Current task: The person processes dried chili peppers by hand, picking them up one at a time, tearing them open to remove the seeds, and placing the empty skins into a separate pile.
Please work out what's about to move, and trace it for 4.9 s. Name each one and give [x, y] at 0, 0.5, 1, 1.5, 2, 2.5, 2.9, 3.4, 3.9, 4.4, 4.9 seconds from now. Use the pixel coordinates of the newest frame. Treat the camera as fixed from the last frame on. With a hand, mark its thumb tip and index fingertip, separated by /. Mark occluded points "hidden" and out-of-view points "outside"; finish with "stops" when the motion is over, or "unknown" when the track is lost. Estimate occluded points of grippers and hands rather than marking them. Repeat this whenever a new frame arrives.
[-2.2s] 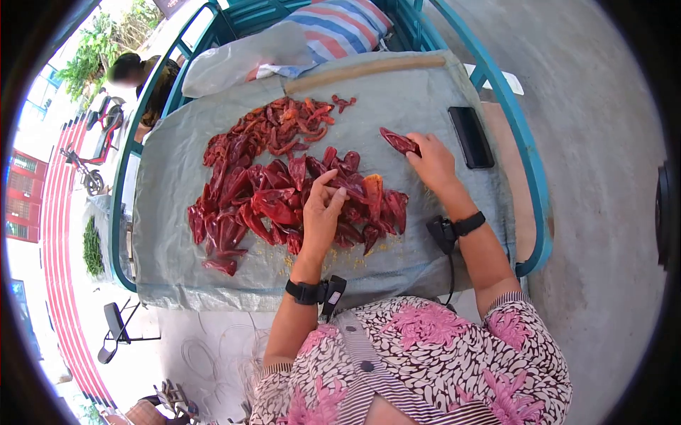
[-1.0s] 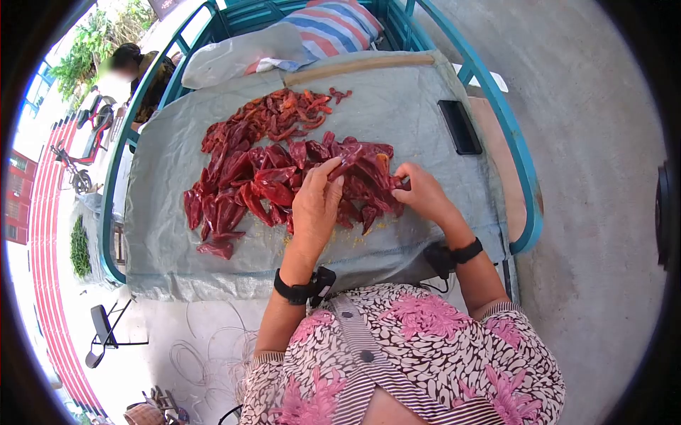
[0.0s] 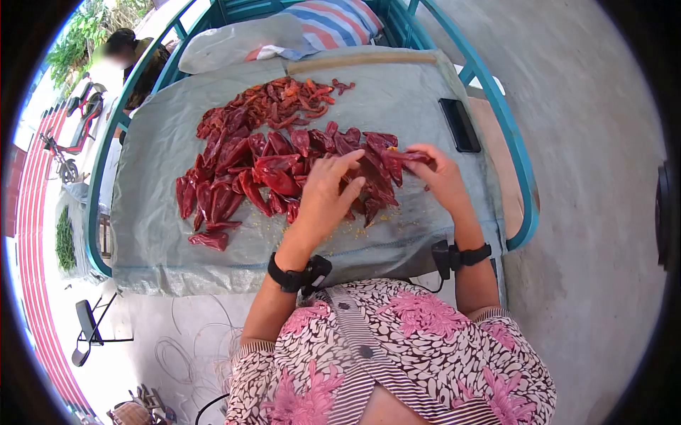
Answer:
dried chili with orange patch: [393, 163] [393, 163] [393, 163] [393, 163] [403, 146] hidden hidden hidden hidden hidden [422, 147]
pointed red dried chili: [381, 139] [381, 139] [381, 139] [381, 139] [381, 139] [381, 139] [380, 135] [378, 126] stops
dark red dried chili: hidden hidden hidden hidden [352, 153] [352, 153] [352, 153] [352, 153] [380, 144] [378, 147] hidden
left hand: [357, 178]/[361, 151] [355, 180]/[349, 148] stops
right hand: [412, 168]/[407, 152] [415, 173]/[413, 159] [425, 154]/[428, 142] [408, 156]/[406, 142] [407, 152]/[412, 139] [403, 143]/[403, 128] [393, 147]/[390, 129] [380, 159]/[381, 143] [398, 155]/[390, 137] [403, 158]/[394, 148] [384, 171]/[379, 153]

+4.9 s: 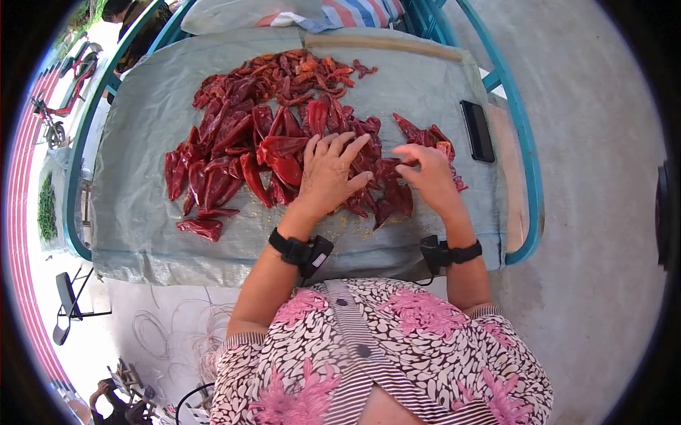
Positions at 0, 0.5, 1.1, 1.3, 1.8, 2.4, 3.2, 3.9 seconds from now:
left hand: [367, 176]/[365, 134] [366, 176]/[354, 133] [363, 173]/[356, 142] [362, 173]/[356, 143] [362, 172]/[361, 141] [362, 174]/[363, 142] [362, 173]/[364, 159] [362, 171]/[361, 158]
right hand: [401, 170]/[398, 151] [375, 152]/[379, 140] [383, 154]/[386, 132] [381, 157]/[386, 134] [381, 134]/[370, 117] [397, 150]/[400, 128] [410, 184]/[420, 168] [410, 205]/[412, 184]

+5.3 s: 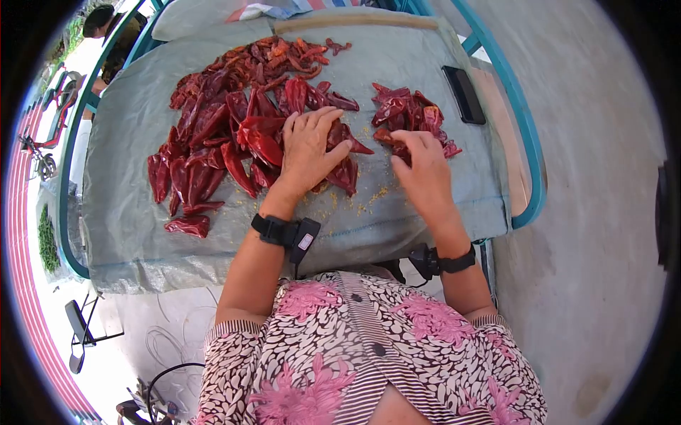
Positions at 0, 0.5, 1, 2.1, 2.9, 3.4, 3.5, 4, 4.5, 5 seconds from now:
long maroon dried chili: [346, 175] [346, 175] [346, 175] [353, 148] [409, 140] [408, 118] [411, 108] hidden hidden hidden
left hand: [347, 145]/[340, 111] [332, 130]/[327, 103] [333, 124]/[337, 108] [327, 147]/[334, 115] [356, 164]/[357, 134] [351, 141]/[351, 119] [351, 147]/[350, 127] [333, 132]/[323, 129] [350, 132]/[343, 118] [339, 121]/[341, 106]
right hand: [395, 160]/[394, 136] [390, 153]/[390, 122] [355, 158]/[359, 122] [339, 158]/[350, 133] [408, 133]/[417, 122] [394, 134]/[401, 111] [395, 121]/[399, 101] [352, 111]/[350, 101] [386, 122]/[393, 99] [374, 127]/[376, 103]

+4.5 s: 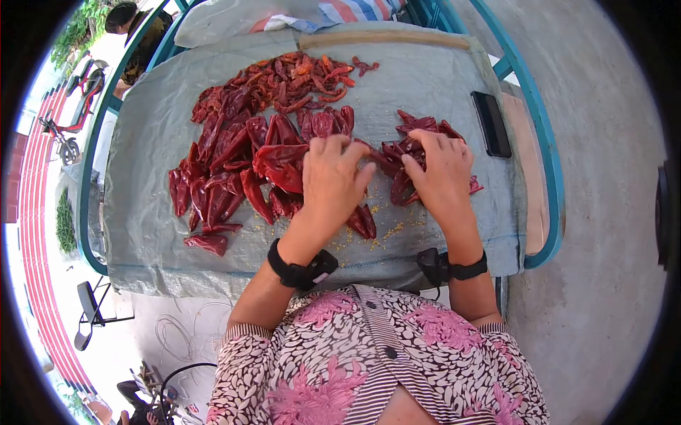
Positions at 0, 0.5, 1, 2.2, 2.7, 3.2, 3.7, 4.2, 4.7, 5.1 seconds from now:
broad glossy red dried chili: [322, 124] [322, 124] hidden [366, 125] [381, 154] hidden hidden hidden hidden hidden
flat purplish dried chili: [345, 120] [345, 120] [379, 129] [368, 117] stops
left hand: [370, 167]/[364, 152] [359, 156]/[362, 140] [361, 144]/[355, 130] [344, 143]/[349, 136] [351, 197]/[355, 170] [352, 177]/[345, 142] [345, 180]/[342, 168] [340, 183]/[336, 168] [345, 173]/[347, 157] [293, 159]/[274, 130]
right hand: [407, 158]/[415, 135] [394, 164]/[397, 141] [399, 173]/[399, 151] [395, 171]/[401, 141] [388, 159]/[395, 134] [391, 163]/[397, 146] [351, 165]/[368, 146] [386, 149]/[405, 134] [362, 170]/[369, 152] [362, 177]/[366, 161]

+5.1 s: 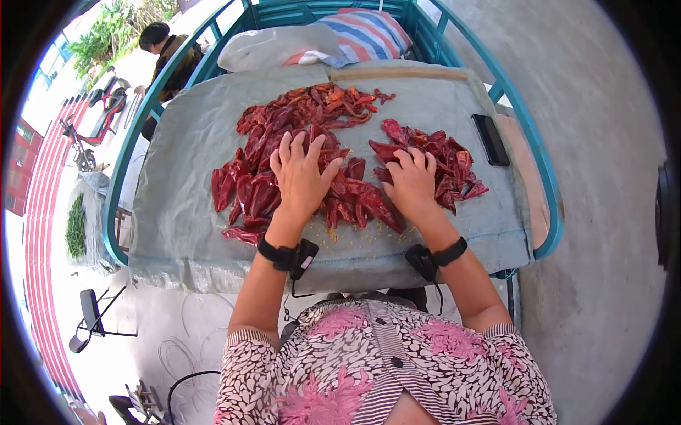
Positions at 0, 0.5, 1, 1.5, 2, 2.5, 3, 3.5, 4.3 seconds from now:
long red dried chili: [385, 212] [385, 212] [385, 212] [385, 212] [385, 212] [398, 173] [392, 166] hidden hidden
bright red dried chili: hidden [344, 182] [344, 182] [344, 182] [344, 182] [344, 182] [344, 182] [344, 182] [360, 168]
left hand: [334, 161]/[319, 137] [328, 166]/[326, 139] [322, 167]/[324, 139] [323, 167]/[324, 139] [324, 167]/[324, 140] [322, 167]/[324, 140] [323, 165]/[324, 139] [331, 161]/[325, 141] [342, 168]/[345, 158]
right hand: [388, 182]/[391, 168] [388, 159]/[383, 137] [358, 170]/[359, 156] [362, 185]/[358, 168] [379, 196]/[381, 169] [411, 175]/[415, 150] [363, 198]/[373, 174] [364, 186]/[372, 159] [362, 179]/[367, 158]

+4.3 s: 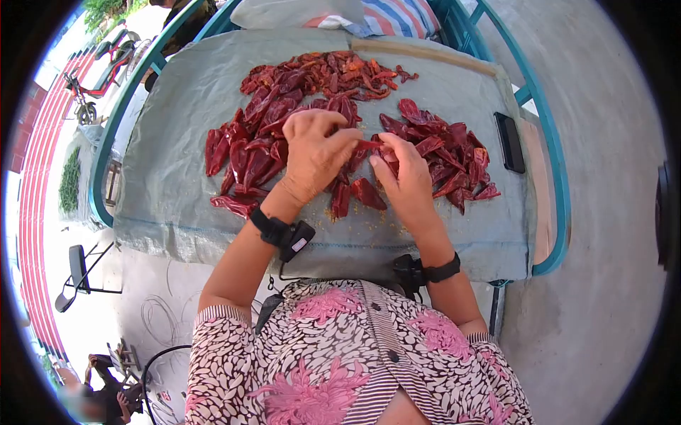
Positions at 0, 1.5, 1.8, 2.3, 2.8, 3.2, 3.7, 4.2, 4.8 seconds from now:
bright red dried chili: [371, 149] [413, 148] [413, 148] [413, 148] [413, 148] [413, 148] hidden hidden hidden
stubby dark red dried chili: [368, 194] [368, 202] [414, 176] [418, 180] hidden hidden hidden hidden hidden
thin dark red dried chili: hidden hidden hidden hidden hidden hidden [349, 119] [351, 114] [405, 159]
left hand: [351, 145]/[357, 134] [358, 157]/[362, 143] [374, 164]/[373, 150] [362, 192]/[372, 154] [340, 192]/[352, 168] [357, 190]/[363, 147] [399, 190]/[410, 142] [364, 156]/[359, 137] [381, 184]/[391, 170]
right hand: [373, 161]/[381, 139] [378, 210]/[373, 188] [420, 180]/[421, 160] [436, 160]/[445, 139] [387, 186]/[391, 164] [420, 172]/[422, 158] [422, 231]/[420, 211] [431, 218]/[423, 209] [411, 172]/[411, 150]

